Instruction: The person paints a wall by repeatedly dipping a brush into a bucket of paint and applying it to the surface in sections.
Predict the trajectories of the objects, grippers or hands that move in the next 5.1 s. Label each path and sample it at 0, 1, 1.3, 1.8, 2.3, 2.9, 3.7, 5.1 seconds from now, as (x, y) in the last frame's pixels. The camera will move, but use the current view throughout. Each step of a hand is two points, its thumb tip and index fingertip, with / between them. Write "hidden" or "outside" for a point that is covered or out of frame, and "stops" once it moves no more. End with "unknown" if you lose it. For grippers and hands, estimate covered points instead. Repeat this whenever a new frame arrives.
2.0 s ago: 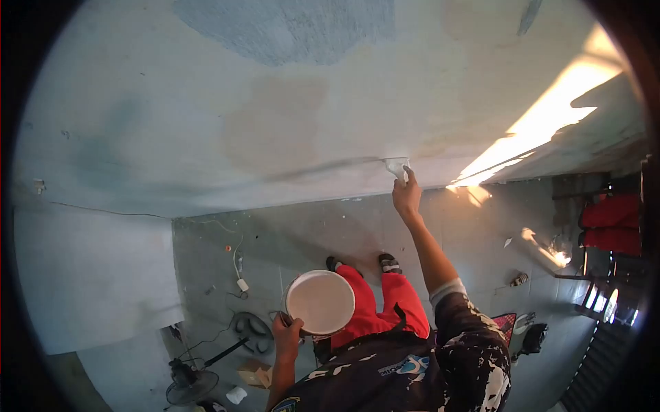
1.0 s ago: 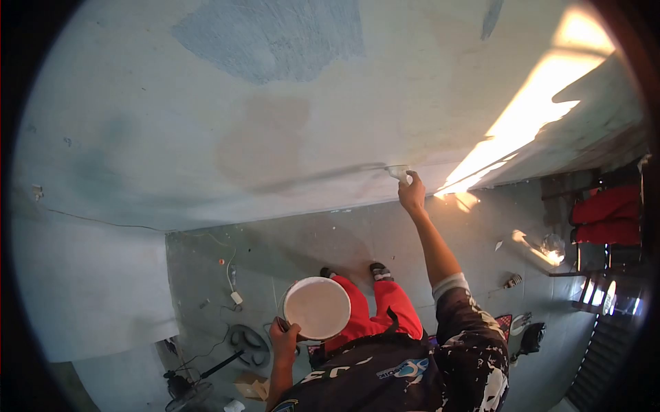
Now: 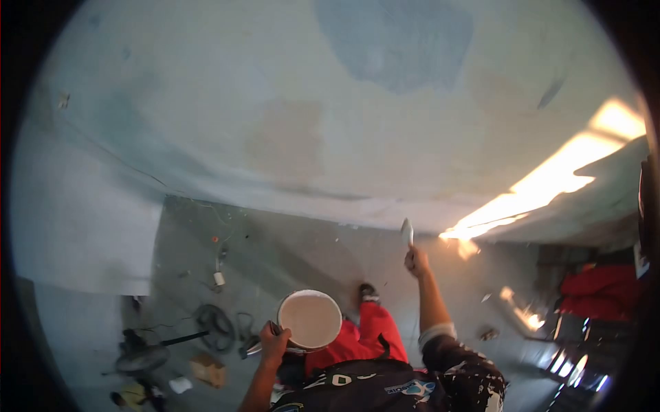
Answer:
white paint bucket: (308, 320) (312, 337) (316, 352) (329, 350) (334, 332) (392, 278) (383, 263) (350, 270)
wide paintbrush: (408, 236) (328, 352) (314, 337) (336, 356) (359, 349) (420, 288) (451, 221) (477, 187)
left hand: (288, 330)/(281, 330) (291, 336)/(289, 331) (296, 350)/(292, 347) (312, 355)/(311, 347) (310, 336)/(308, 331) (366, 280)/(359, 277) (360, 271)/(355, 264) (329, 281)/(321, 280)
right hand: (410, 240)/(412, 248) (347, 360)/(342, 349) (324, 344)/(316, 333) (342, 361)/(351, 359) (381, 356)/(387, 366) (436, 297)/(430, 311) (451, 228)/(447, 236) (475, 202)/(469, 211)

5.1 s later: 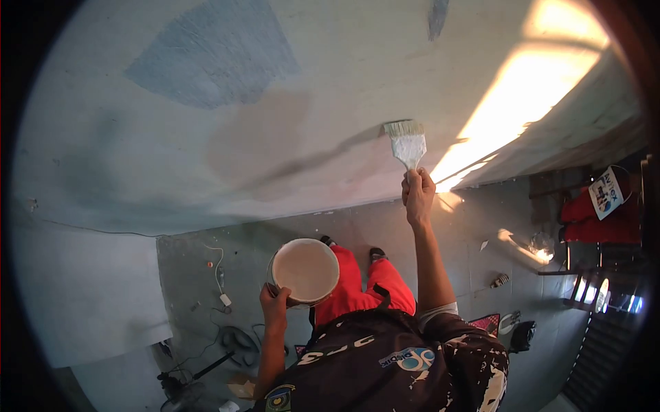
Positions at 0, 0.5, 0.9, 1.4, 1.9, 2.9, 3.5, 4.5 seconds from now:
white paint bucket: (304, 271) (303, 282) (300, 276) (301, 279) (308, 261) (304, 296) (295, 305) (300, 310)
wide paintbrush: (409, 150) (385, 190) (395, 155) (380, 188) (390, 144) (400, 33) (385, 170) (388, 166)
left hand: (286, 287)/(280, 287) (284, 299)/(278, 297) (284, 293)/(279, 291) (282, 296)/(277, 295) (288, 277)/(284, 274) (289, 307)/(285, 300) (280, 318)/(276, 308) (283, 321)/(279, 311)
right hand: (411, 168)/(407, 179) (386, 194)/(384, 204) (401, 171)/(397, 183) (382, 192)/(382, 201) (395, 152)/(394, 169) (411, 62)/(405, 87) (388, 170)/(386, 181) (394, 163)/(390, 175)

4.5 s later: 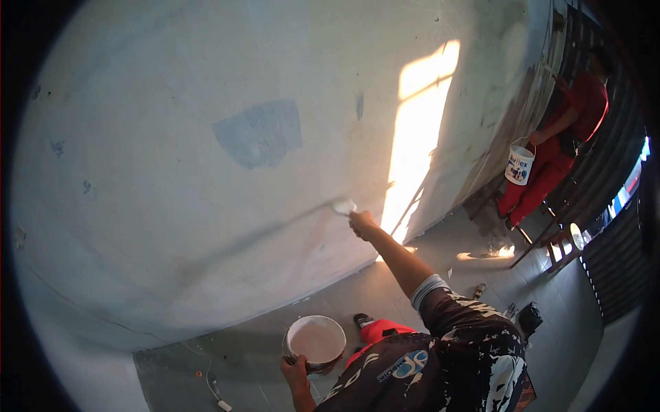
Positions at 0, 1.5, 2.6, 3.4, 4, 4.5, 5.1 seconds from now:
white paint bucket: (316, 342) (312, 342) (341, 312) (336, 305) (341, 302) (336, 305) (337, 308)
wide paintbrush: (346, 208) (350, 71) (349, 314) (360, 297) (366, 278) (355, 62) (333, 102)
left hand: (304, 355)/(296, 351) (302, 356)/(294, 353) (324, 319)/(318, 321) stops
right hand: (350, 205)/(349, 213) (370, 88)/(367, 100) (357, 310)/(355, 307) (379, 290)/(381, 298) (385, 281)/(391, 289) (377, 84)/(369, 96) (351, 112)/(346, 123)

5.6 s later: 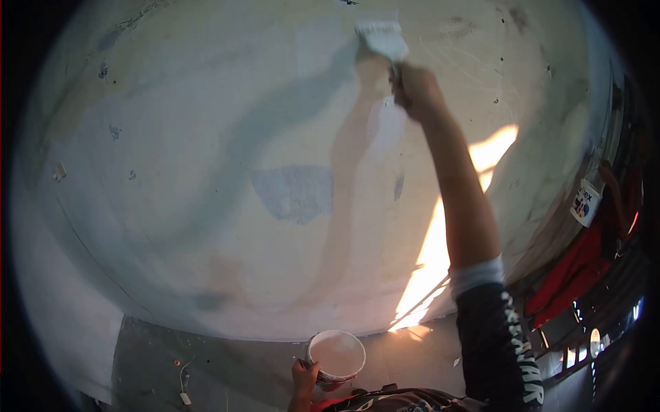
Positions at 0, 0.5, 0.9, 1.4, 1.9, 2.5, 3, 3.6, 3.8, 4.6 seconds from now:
white paint bucket: (336, 356) (333, 357) (334, 359) (331, 360) (332, 361) (332, 360) (334, 359) (336, 358) (340, 362) (327, 370)
wide paintbrush: (386, 44) (405, 145) (379, 30) (397, 117) (399, 135) (400, 153) (405, 153) (411, 153) (406, 173) (389, 240)
right hand: (396, 65)/(392, 75) (427, 163)/(417, 169) (396, 64)/(394, 49) (405, 113)/(405, 117) (396, 11)/(400, 14) (406, 151)/(405, 148) unknown

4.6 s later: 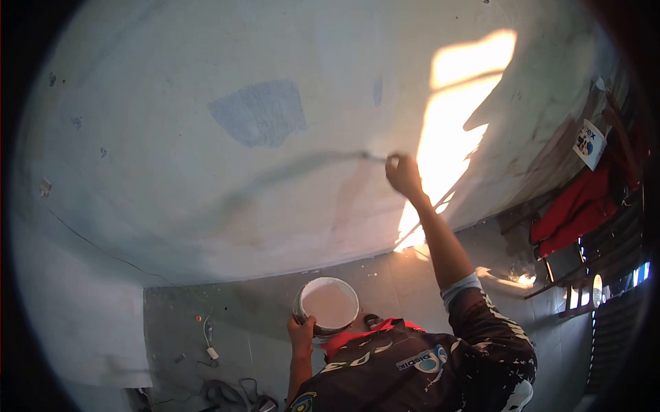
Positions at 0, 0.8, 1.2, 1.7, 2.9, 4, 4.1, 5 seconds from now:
white paint bucket: (328, 305) (329, 304) (327, 306) (331, 308) (321, 347) (310, 337) (308, 336) (319, 310)
wide paintbrush: (377, 157) (379, 198) (386, 108) (379, 205) (333, 341) (331, 330) (329, 330) (339, 307)
left hand: (312, 316)/(307, 310) (314, 314)/(308, 312) (312, 317)/(307, 315) (316, 322)/(311, 321) (308, 352)/(303, 348) (296, 346)/(292, 342) (296, 344)/(291, 340) (303, 317)/(298, 315)
right hand: (390, 159)/(390, 156) (383, 206)/(383, 198) (394, 128)/(395, 117) (381, 214)/(385, 204) (342, 340)/(341, 340) (352, 333)/(352, 325) (352, 332)/(352, 326) (360, 314)/(363, 308)

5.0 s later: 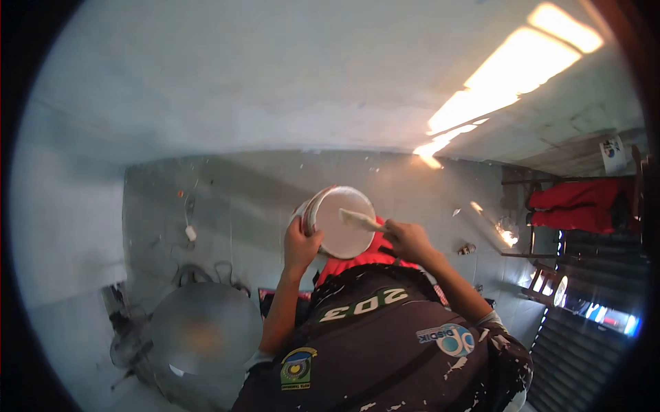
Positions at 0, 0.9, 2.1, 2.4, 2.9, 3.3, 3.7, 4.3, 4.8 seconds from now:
white paint bucket: (339, 221) (394, 146) (374, 141) (374, 142) (369, 146) (375, 145) (370, 149) stops
wide paintbrush: (363, 221) (418, 156) (475, 67) (446, 91) (446, 98) (460, 66) (426, 119) (487, 57) (449, 104)
left hand: (318, 228)/(312, 223) (373, 145)/(368, 141) (356, 144)/(350, 142) (357, 146)/(351, 142) (354, 149)/(347, 145) (358, 148)/(351, 144) (354, 153)/(346, 151) (353, 154)/(346, 151) (358, 155)/(351, 151)
right hand: (387, 236)/(391, 229) (436, 171)/(433, 169) (482, 80)/(474, 89) (449, 101)/(443, 110) (449, 104)/(443, 114) (463, 82)/(457, 90) (428, 122)/(425, 131) (491, 75)/(484, 82) (454, 108)/(450, 118)

